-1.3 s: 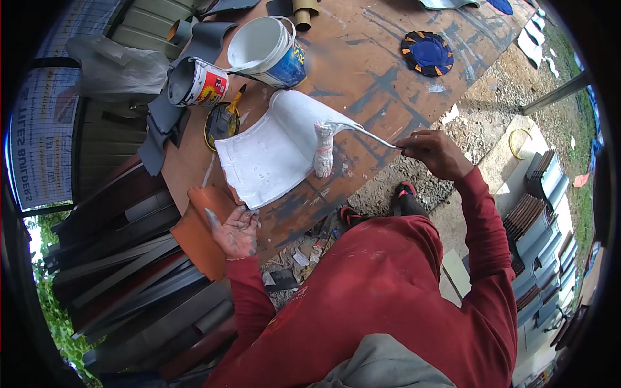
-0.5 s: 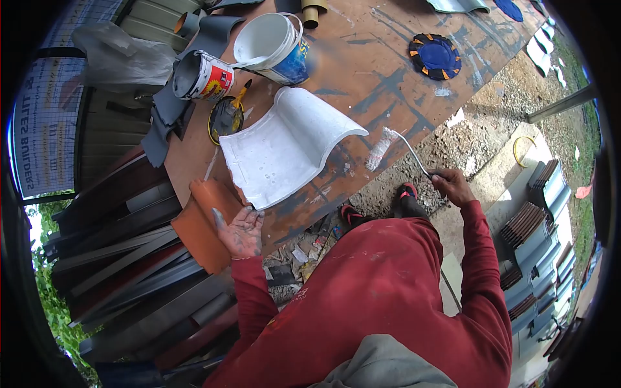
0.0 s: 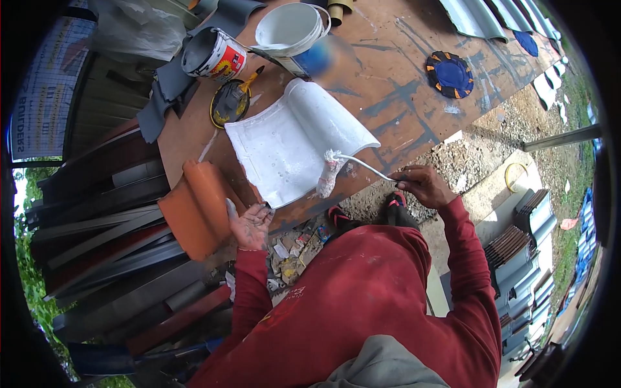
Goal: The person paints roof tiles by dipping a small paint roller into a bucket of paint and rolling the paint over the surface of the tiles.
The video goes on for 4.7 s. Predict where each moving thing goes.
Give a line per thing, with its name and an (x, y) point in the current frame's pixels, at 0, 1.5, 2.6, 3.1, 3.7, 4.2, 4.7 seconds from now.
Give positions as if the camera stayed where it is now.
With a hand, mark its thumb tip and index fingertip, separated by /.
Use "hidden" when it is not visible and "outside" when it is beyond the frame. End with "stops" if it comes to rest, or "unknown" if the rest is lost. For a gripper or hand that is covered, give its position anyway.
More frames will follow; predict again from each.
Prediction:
small paint roller: (353, 160) (261, 128) (294, 192) (308, 195) (311, 194) (296, 189) (241, 137)
left hand: (223, 202)/(259, 205) (271, 203)/(264, 201) stops
right hand: (400, 186)/(393, 177) (281, 99)/(272, 104) (319, 225)/(319, 221) (337, 232)/(334, 224) (339, 232)/(335, 220) (330, 217)/(328, 215) (258, 164)/(258, 161)

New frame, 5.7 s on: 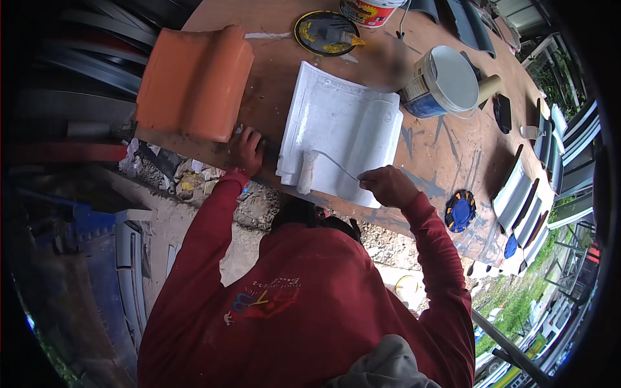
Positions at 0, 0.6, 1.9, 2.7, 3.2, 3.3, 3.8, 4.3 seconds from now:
small paint roller: (328, 159) (401, 169) (327, 101) (348, 90) (332, 108) (343, 110) (382, 127) (465, 116)
right hand: (364, 184)/(363, 181) (437, 198)/(437, 192) (366, 121)/(366, 126) (383, 112)/(382, 115) (385, 104)/(375, 95) (391, 111)/(385, 104) (425, 129)/(420, 124) (467, 157)/(467, 144)

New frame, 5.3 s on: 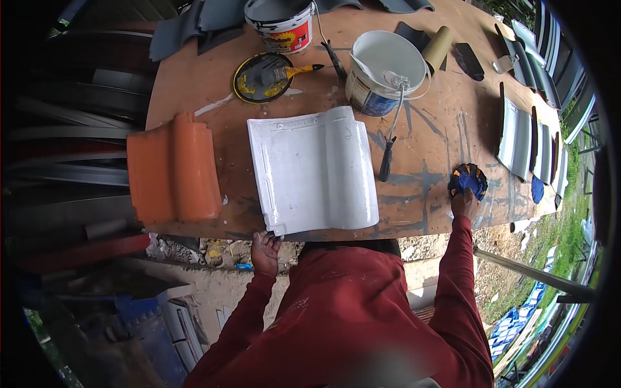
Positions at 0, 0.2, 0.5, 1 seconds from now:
blue and orange paint lid: (468, 182) (461, 188) (438, 205) (438, 205)
right hand: (465, 193)/(466, 190) (458, 194)/(458, 196) (389, 178)/(392, 168) (339, 103)/(347, 106)

